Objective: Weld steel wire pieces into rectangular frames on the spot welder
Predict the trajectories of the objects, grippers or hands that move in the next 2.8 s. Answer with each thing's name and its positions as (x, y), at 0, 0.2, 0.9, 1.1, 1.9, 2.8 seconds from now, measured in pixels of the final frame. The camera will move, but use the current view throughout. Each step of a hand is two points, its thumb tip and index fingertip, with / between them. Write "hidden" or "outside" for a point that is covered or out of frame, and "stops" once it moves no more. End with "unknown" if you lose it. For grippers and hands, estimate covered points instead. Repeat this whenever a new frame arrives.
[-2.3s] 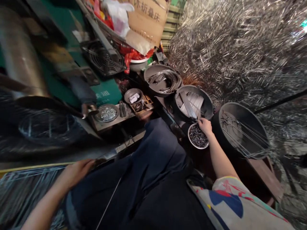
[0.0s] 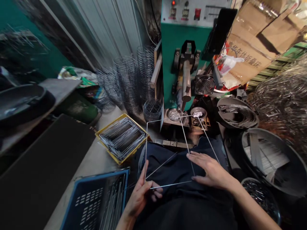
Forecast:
rectangular steel wire frame: (181, 150) (184, 151) (185, 150) (187, 149) (189, 148) (179, 103)
flat steel crossbar strip: (187, 144) (171, 148) (183, 147) (186, 148) (189, 146) (179, 102)
left hand: (153, 179)/(146, 164) (157, 177)/(149, 163) (158, 178)/(151, 162) (159, 179)/(151, 162) (161, 179)/(153, 161) (161, 123)/(154, 113)
right hand: (193, 177)/(185, 156) (182, 183)/(173, 160) (191, 181)/(183, 159) (193, 184)/(185, 161) (199, 183)/(189, 161) (186, 124)/(186, 111)

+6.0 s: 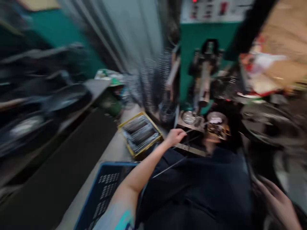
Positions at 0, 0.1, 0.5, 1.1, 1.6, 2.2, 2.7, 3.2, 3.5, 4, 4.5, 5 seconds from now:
rectangular steel wire frame: (185, 135) (191, 133) (197, 131) (190, 127) (195, 126) (194, 121) (194, 119) (193, 119) (192, 120) (193, 120) stops
left hand: (186, 134)/(186, 137) (187, 134)/(187, 136) (194, 131)/(193, 134) (183, 130)/(185, 133) (183, 133)/(184, 135) (182, 131)/(184, 133) (181, 129)/(183, 131) (181, 130)/(182, 131) (180, 128)/(181, 130) (180, 126)/(180, 129) (179, 121)/(179, 124) (185, 119)/(184, 123)

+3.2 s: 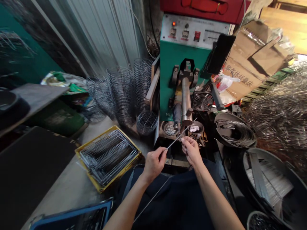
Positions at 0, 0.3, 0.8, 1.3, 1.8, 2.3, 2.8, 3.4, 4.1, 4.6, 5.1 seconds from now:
rectangular steel wire frame: (178, 137) (177, 138) (179, 138) (177, 140) (179, 139) (183, 138) (181, 136) (159, 149) hidden hidden hidden
rectangular steel wire frame: (152, 199) (152, 199) (152, 199) (152, 199) (152, 199) (152, 199) (152, 199) (152, 199) (152, 199) (144, 211) (153, 164)
left hand: (166, 152)/(168, 153) (165, 150)/(167, 151) (165, 148)/(165, 150) (163, 141)/(164, 144) (170, 138)/(169, 141) (168, 137)/(168, 139) (168, 137)/(167, 140) (142, 160)/(144, 160) (97, 170)/(98, 168) outside (148, 165)/(144, 168)
right hand: (182, 139)/(183, 143) (181, 137)/(182, 141) (181, 137)/(182, 142) (180, 136)/(183, 142) (186, 135)/(187, 139) (186, 135)/(186, 140) (185, 135)/(185, 140) (169, 201)/(168, 204) (173, 202)/(172, 199) (179, 193)/(176, 190) (252, 174)/(251, 176)

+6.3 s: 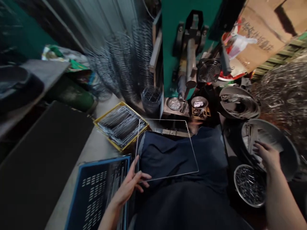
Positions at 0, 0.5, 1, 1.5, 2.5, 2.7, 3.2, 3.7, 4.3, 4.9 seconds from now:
rectangular steel wire frame: (166, 148) (162, 144) (180, 144) (188, 141) (189, 138) (188, 138) (184, 121) (179, 88) (179, 87) (184, 112)
flat steel crossbar strip: (251, 138) (227, 131) (189, 140) (188, 140) (190, 137) (190, 136) (187, 122) (179, 83) (179, 81) (185, 116)
left hand: (143, 171)/(137, 158) (136, 170)/(129, 158) (156, 164)/(148, 152) (162, 161)/(154, 148) (162, 165)/(154, 148) (162, 163)/(153, 147) (163, 144)/(154, 131) (160, 100)/(152, 92) (160, 99)/(152, 92) (158, 126)/(154, 115)
right hand: (256, 142)/(254, 138) (227, 154)/(227, 133) (190, 166)/(185, 144) (190, 173)/(187, 145) (198, 172)/(190, 147) (197, 170)/(189, 146) (188, 151)/(188, 130) (188, 104)/(192, 92) (190, 99)/(194, 88) (213, 125)/(208, 124)

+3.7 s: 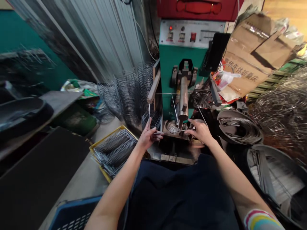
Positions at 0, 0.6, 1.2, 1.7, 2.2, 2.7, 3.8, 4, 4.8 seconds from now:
rectangular steel wire frame: (177, 114) (176, 111) (181, 139) (184, 151) (183, 148) (183, 145) (185, 147) (183, 146) (189, 146)
flat steel crossbar strip: (176, 112) (175, 109) (182, 144) (184, 162) hidden hidden hidden hidden hidden
left hand: (157, 128)/(150, 120) (157, 127)/(151, 119) (153, 159)/(151, 143) unknown
right hand: (185, 131)/(188, 120) (187, 127)/(190, 116) (213, 155)/(209, 152) (259, 192)/(248, 184) (260, 222)/(262, 222) (267, 226)/(268, 227) (238, 190)/(240, 190) (235, 187)/(233, 185) (223, 170)/(218, 166)

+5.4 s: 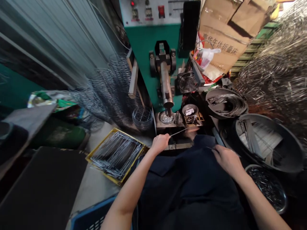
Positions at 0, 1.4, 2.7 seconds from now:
rectangular steel wire frame: (177, 134) (169, 124) (165, 125)
left hand: (169, 137)/(168, 140) (159, 140)/(162, 141) (158, 136)/(162, 137)
right hand: (212, 150)/(211, 151) (171, 123)/(173, 126) (170, 121)/(173, 123)

